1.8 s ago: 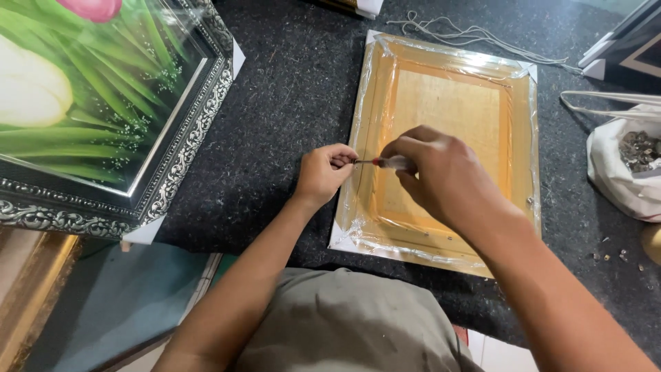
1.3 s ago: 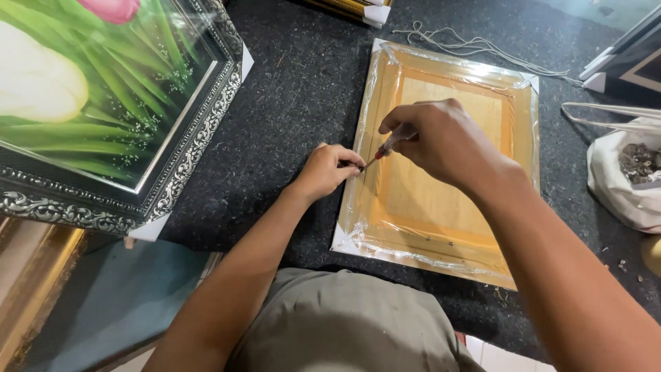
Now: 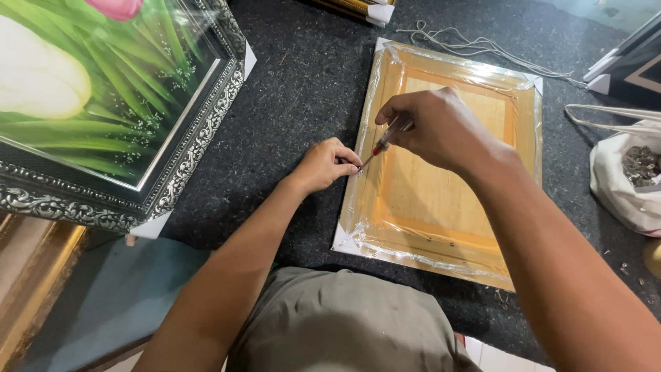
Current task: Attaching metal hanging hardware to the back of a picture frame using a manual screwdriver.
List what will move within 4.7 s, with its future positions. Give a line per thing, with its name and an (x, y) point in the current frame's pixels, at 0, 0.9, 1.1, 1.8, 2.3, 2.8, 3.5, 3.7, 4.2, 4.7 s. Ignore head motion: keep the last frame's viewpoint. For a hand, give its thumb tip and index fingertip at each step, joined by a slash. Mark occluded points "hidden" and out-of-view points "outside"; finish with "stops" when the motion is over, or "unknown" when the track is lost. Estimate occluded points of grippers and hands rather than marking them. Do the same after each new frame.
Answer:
screwdriver with clear and red handle: (387, 138) (387, 141) (386, 142) (375, 151) (379, 154) (385, 154) (377, 156) (368, 162) (373, 155) (377, 178)
left hand: (355, 172)/(360, 162) (356, 173)/(359, 164) (356, 173)/(359, 165) (355, 173)/(362, 165) (355, 182)/(358, 161) (358, 188)/(352, 157) (364, 185)/(349, 154) (363, 185)/(348, 154) (364, 178)/(351, 150) (372, 179)/(354, 151)
right hand: (392, 143)/(384, 129) (392, 144)/(386, 127) (392, 143)/(385, 128) (371, 142)/(382, 140) (388, 152)/(382, 151) (405, 155)/(386, 124) (387, 148)/(381, 154) (370, 151)/(397, 154) (372, 145)/(395, 143) (380, 147)/(394, 163)

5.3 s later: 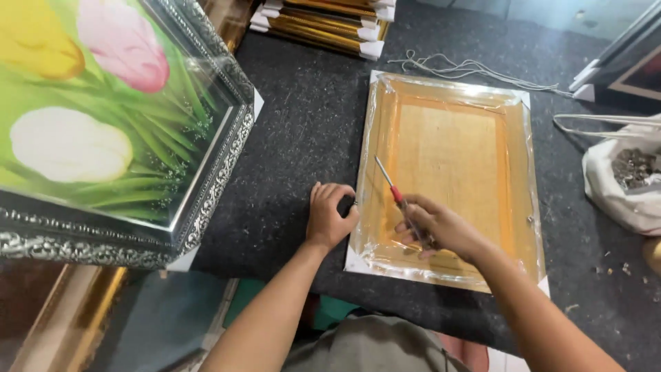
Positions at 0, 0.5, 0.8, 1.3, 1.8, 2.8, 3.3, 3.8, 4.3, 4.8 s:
screwdriver with clear and red handle: (401, 203) (397, 218) (398, 218) (398, 209) (402, 209) (397, 204) (395, 203) (395, 195) (393, 202) (397, 201)
small metal hanger with screw: (355, 203) (362, 193) (363, 192) (364, 190) (365, 188) (361, 185) (361, 185) (361, 193) stops
left hand: (356, 211)/(353, 197) (357, 197)/(359, 196) (359, 195)/(360, 193) (363, 191)/(362, 188) (362, 191)/(362, 186) (363, 190)/(360, 185) (362, 191)/(363, 184) (355, 193)/(360, 188) stops
right hand: (410, 207)/(399, 201) (404, 230)/(401, 220) (406, 229)/(401, 219) (408, 221)/(402, 212) (410, 221)/(406, 211) (410, 225)/(398, 207) (411, 224)/(403, 205) (418, 204)/(407, 193) (405, 213)/(390, 203) (414, 211)/(395, 202)

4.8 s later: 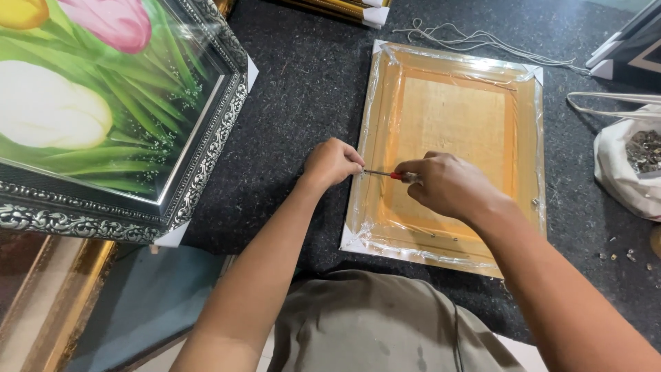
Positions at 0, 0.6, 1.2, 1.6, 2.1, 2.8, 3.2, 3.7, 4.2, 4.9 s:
screwdriver with clear and red handle: (400, 177) (396, 174) (387, 162) (385, 161) (375, 161) (380, 160) (361, 168) (360, 167) (361, 166) (368, 159)
left hand: (358, 169)/(363, 163) (361, 171)/(366, 166) (359, 176)/(366, 169) (359, 177)/(366, 168) (358, 174)/(365, 168) (353, 187)/(345, 157) (361, 192)/(346, 164) (360, 185)/(345, 161) stops
right hand: (418, 187)/(398, 178) (417, 188)/(399, 182) (405, 168)/(391, 162) (403, 164)/(389, 161) (401, 156)/(386, 160) (392, 159)/(390, 148) (365, 158)/(377, 145) (365, 160)/(379, 160) (359, 152)/(369, 164) (369, 140)/(388, 150)

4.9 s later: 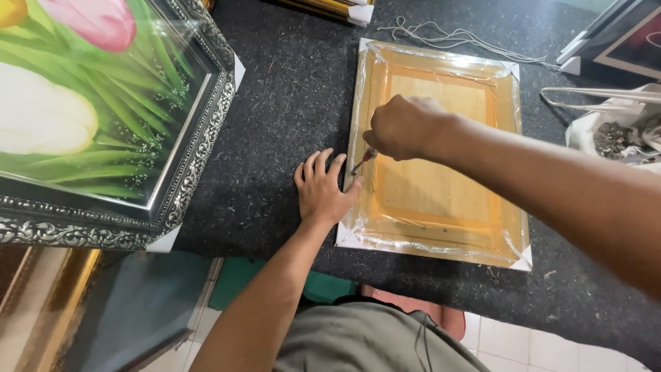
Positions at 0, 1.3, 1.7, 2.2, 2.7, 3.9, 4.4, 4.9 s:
screwdriver with clear and red handle: (369, 155) (353, 162) (354, 166) (360, 156) (357, 165) hidden hidden (351, 169)
right hand: (370, 136)/(388, 145) (352, 135)/(334, 131) (350, 138)/(361, 140) (354, 142)/(367, 135) (354, 150)/(371, 143) (339, 147)/(345, 156) (345, 150)/(351, 163) (344, 156)/(350, 144)

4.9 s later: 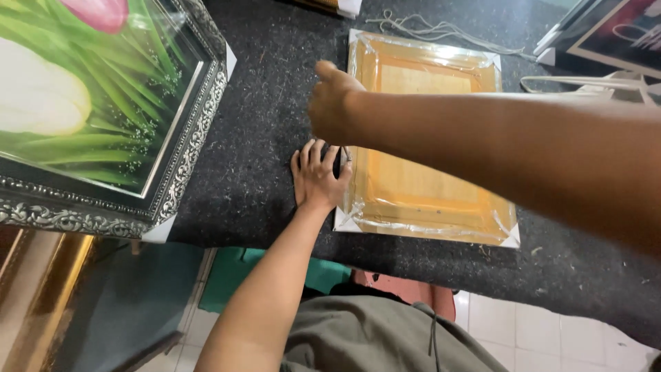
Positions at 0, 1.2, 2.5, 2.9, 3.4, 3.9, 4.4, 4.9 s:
screwdriver with clear and red handle: (345, 152) (344, 141) (357, 148) (348, 139) (339, 147) (335, 148) (341, 151) (340, 151)
left hand: (347, 166)/(337, 148) (336, 136)/(329, 144) (352, 142)/(354, 132) (344, 133)/(334, 135) (334, 141)/(331, 147) (329, 138)/(324, 145) (338, 143)/(330, 148) (338, 145)/(332, 149)
right hand: (338, 138)/(343, 128) (419, 139)/(416, 143) (407, 166)/(413, 154) stops

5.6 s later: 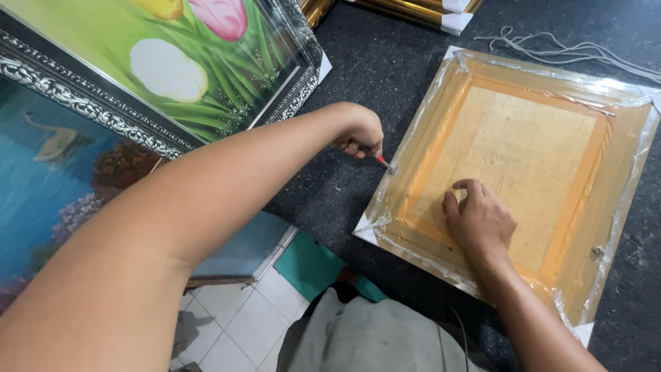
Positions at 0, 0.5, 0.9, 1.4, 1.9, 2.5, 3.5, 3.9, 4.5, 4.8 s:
left hand: (374, 153)/(374, 157) (372, 155)/(369, 161) (370, 154)/(368, 160) (385, 153)/(371, 158) (377, 160)/(367, 162) (397, 154)/(383, 167) (391, 170)/(389, 154) (380, 151)/(374, 158) (399, 157)/(387, 147) (382, 159)/(376, 166)

